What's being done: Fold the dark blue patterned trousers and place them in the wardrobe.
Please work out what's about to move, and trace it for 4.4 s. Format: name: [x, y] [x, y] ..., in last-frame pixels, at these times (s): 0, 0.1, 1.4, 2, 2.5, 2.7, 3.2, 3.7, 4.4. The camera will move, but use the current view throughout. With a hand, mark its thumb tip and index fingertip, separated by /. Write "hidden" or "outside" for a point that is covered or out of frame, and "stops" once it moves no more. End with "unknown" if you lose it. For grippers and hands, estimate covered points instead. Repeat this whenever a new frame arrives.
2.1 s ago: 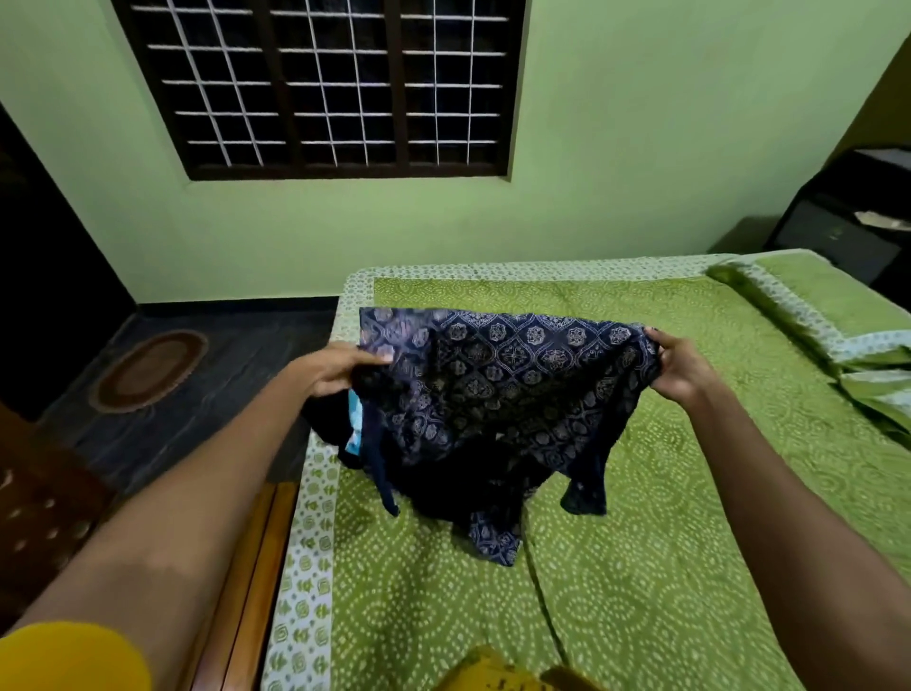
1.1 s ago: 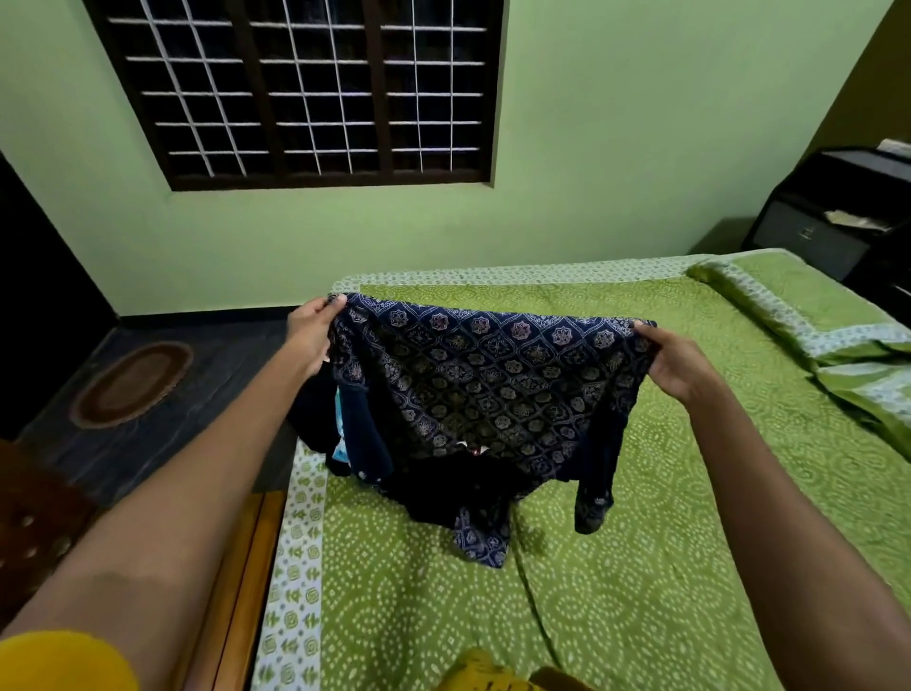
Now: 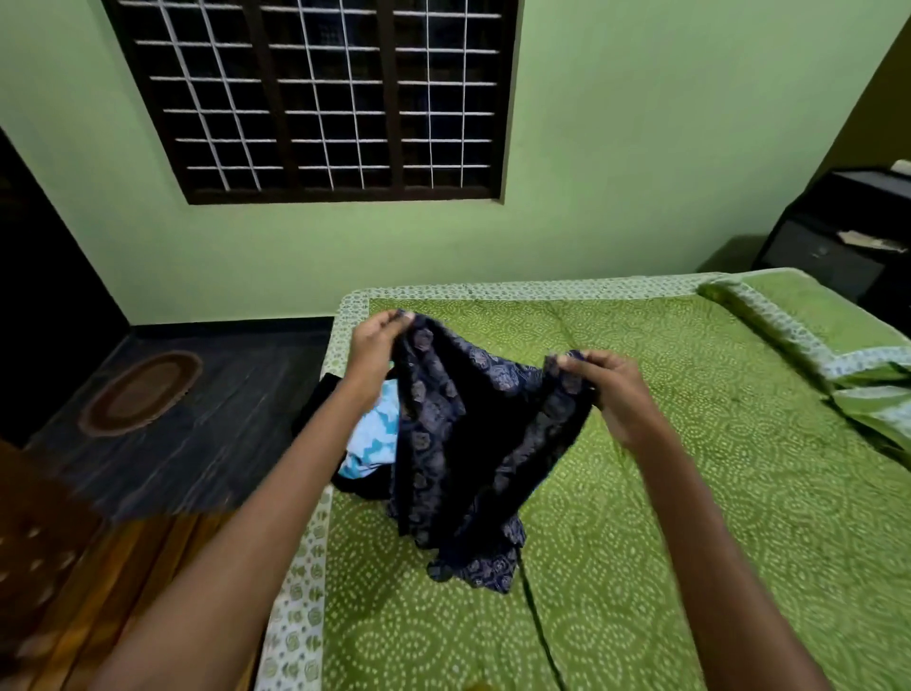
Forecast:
dark blue patterned garment: [470, 442] [469, 456] [454, 469] [504, 415] [536, 402] [552, 413] [639, 460] [796, 441] outside
left hand: [413, 318]/[414, 320] [403, 325]/[395, 329] [436, 372]/[437, 355] [437, 299]/[437, 284] [490, 274]/[493, 265] [520, 278]/[523, 269] [678, 319]/[685, 317] [873, 249]/[891, 241] outside
right hand: [548, 366]/[558, 368] [597, 408]/[593, 412] [504, 440]/[509, 424] [594, 289]/[603, 293] [662, 293]/[664, 305] [688, 305]/[691, 301] [863, 388]/[858, 384] outside outside

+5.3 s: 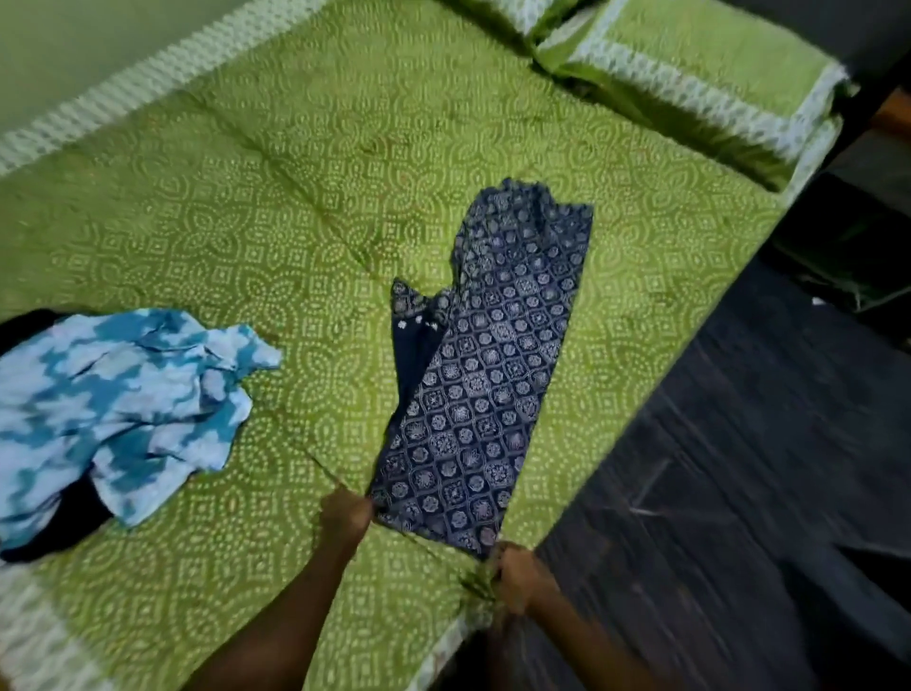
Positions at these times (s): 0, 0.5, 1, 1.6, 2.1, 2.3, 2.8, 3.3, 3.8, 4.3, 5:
dark blue patterned garment: [487, 368] [480, 363] [480, 363] [490, 368] [502, 374] [503, 370] [504, 372] [509, 370] [504, 370] [515, 376] [510, 374]
left hand: [370, 505]/[357, 510] [459, 466]/[451, 430] [459, 463]/[452, 427] [392, 471]/[389, 446] [395, 443]/[395, 440] [420, 416]/[407, 397] [402, 389]/[414, 400] [424, 366]/[413, 353] [408, 369]/[398, 363] [353, 348]/[344, 343] [311, 362]/[308, 349]
right hand: [491, 570]/[492, 565] [476, 415]/[491, 380] [498, 342]/[525, 325] [457, 458]/[486, 443] [426, 439]/[425, 441] [452, 442]/[446, 443] [419, 421]/[423, 418] [480, 444]/[502, 446] [514, 403]/[540, 413] [405, 421]/[402, 407] [384, 412]/[392, 416]

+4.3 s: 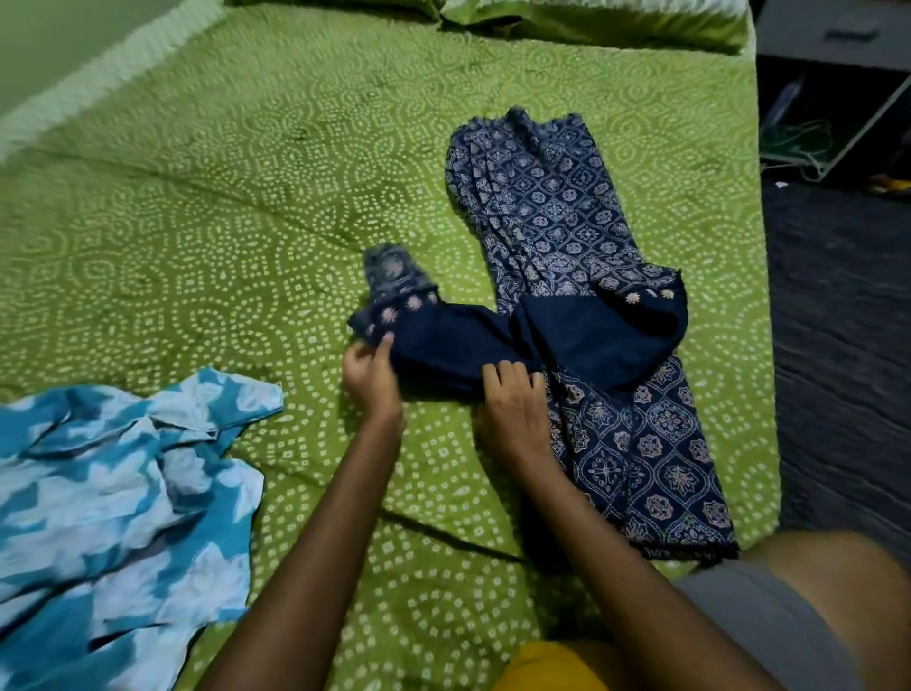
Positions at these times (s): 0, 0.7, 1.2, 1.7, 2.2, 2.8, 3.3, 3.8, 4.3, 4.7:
dark blue patterned garment: [584, 325] [579, 323] [580, 324] [565, 325] [579, 326] [582, 325] [577, 327] [564, 320] [580, 327] [570, 331]
left hand: [388, 337]/[371, 337] [334, 382]/[323, 365] [364, 386]/[340, 357] [550, 347]/[551, 335] [300, 363]/[336, 365] [302, 390]/[296, 399] [442, 421]/[419, 393] [583, 510]/[595, 462] [582, 510]/[550, 496] [552, 535]/[544, 556]
right hand: [501, 411]/[491, 390] [474, 401]/[484, 407] [483, 445]/[482, 419] [642, 324]/[660, 335] [434, 416]/[420, 387] [486, 428]/[473, 409] [576, 419]/[560, 397] [683, 545]/[669, 502] [706, 547]/[708, 526] [703, 548]/[696, 535]

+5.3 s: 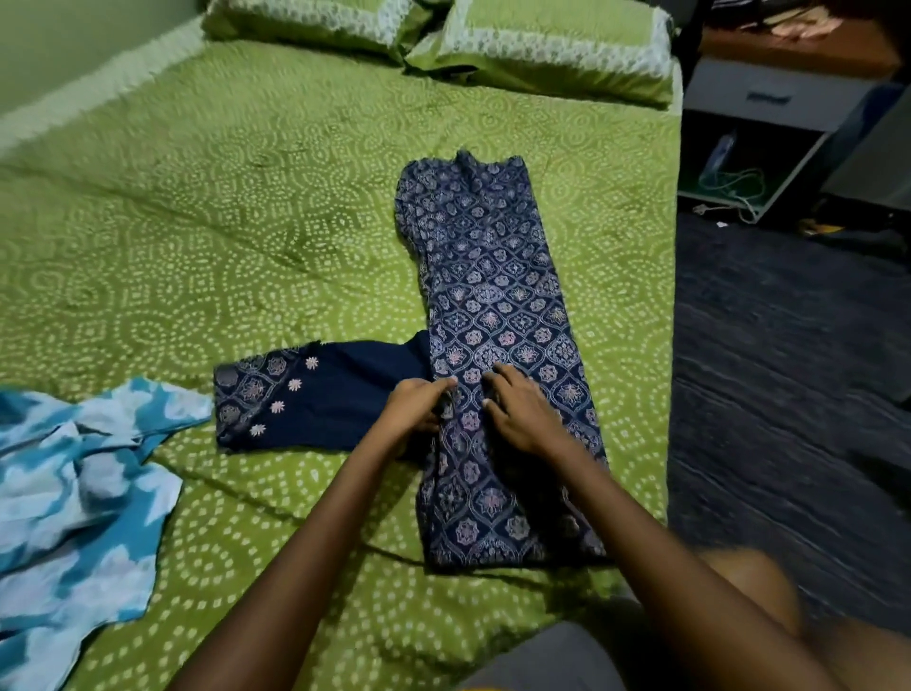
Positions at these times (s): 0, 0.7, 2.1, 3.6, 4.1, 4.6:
dark blue patterned garment: [495, 349] [484, 343] [475, 321] [475, 321] [514, 350] [498, 357]
left hand: [454, 377]/[441, 396] [456, 217]/[424, 214] [459, 195]/[458, 175] [327, 396]/[304, 362] [207, 375]/[204, 364] [442, 343]/[451, 323]
right hand: [483, 397]/[483, 369] [481, 255]/[484, 232] [479, 202]/[484, 183] [462, 428]/[484, 395] [267, 405]/[262, 369] [551, 363]/[541, 359]

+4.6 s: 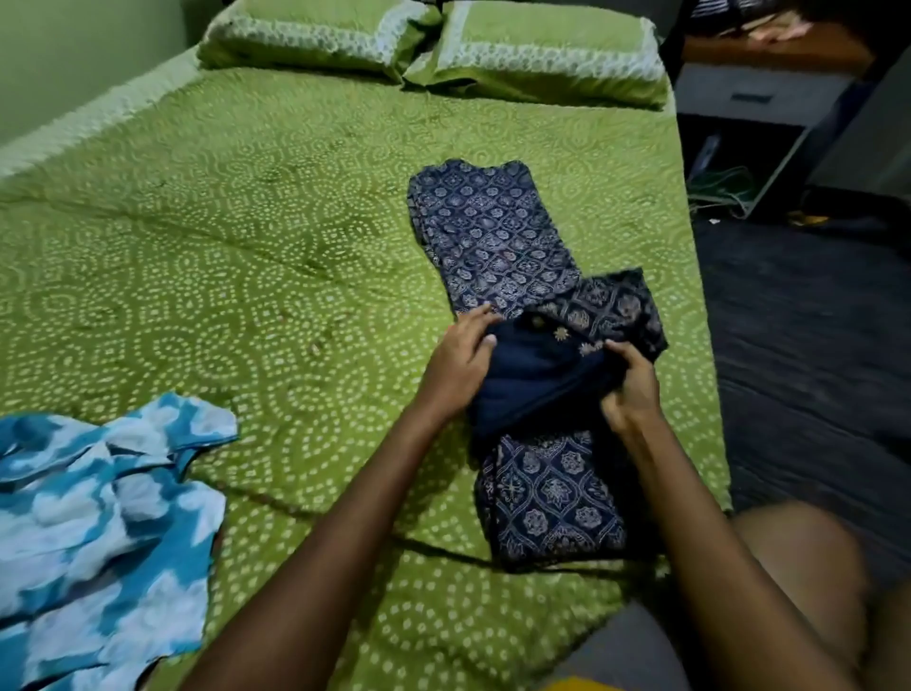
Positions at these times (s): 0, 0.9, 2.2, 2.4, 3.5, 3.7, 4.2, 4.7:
dark blue patterned garment: [527, 356] [516, 357] [521, 316] [518, 292] [506, 342] stops
left hand: [492, 334]/[497, 314] [549, 402]/[517, 348] [517, 354]/[538, 374] [450, 336]/[488, 370] [536, 446]/[544, 402] [504, 449]/[487, 393] [480, 426]/[475, 383] [398, 352]/[452, 407]
right hand: [602, 347]/[599, 341] [607, 402]/[593, 344] [621, 377]/[615, 386] [629, 367]/[630, 384] [552, 445]/[546, 413] [525, 459]/[517, 408] [532, 513]/[536, 426] [570, 351]/[567, 375]

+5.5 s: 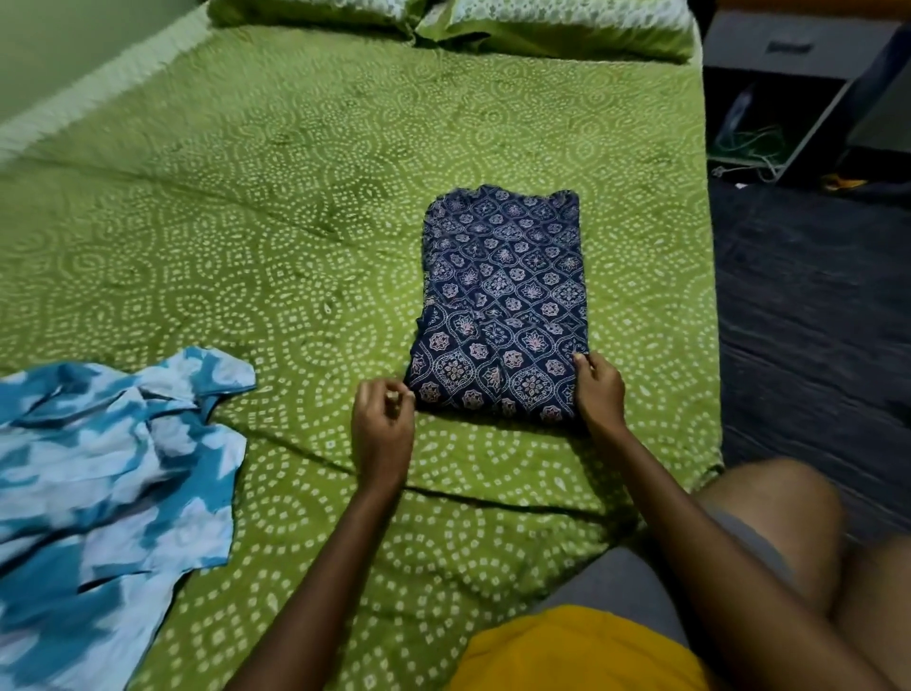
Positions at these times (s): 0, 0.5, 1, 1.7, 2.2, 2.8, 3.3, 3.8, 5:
dark blue patterned garment: [501, 306] [501, 305] [502, 305] [501, 303] [502, 299] [498, 342] [501, 354] [494, 364] [494, 359]
left hand: [406, 390]/[406, 390] [412, 387]/[411, 392] [414, 344]/[413, 370] [415, 313]/[419, 332] [485, 334]/[498, 322] [397, 320]/[429, 360] [407, 346]/[405, 388] [397, 374]/[377, 386] [468, 358]/[473, 344]
right hand: [579, 353]/[575, 352] [578, 357]/[570, 370] [582, 325]/[587, 365] [576, 323]/[568, 346] [540, 407]/[530, 347] [585, 331]/[566, 362] [585, 384]/[580, 410] [589, 387]/[589, 419] [514, 464]/[511, 411]

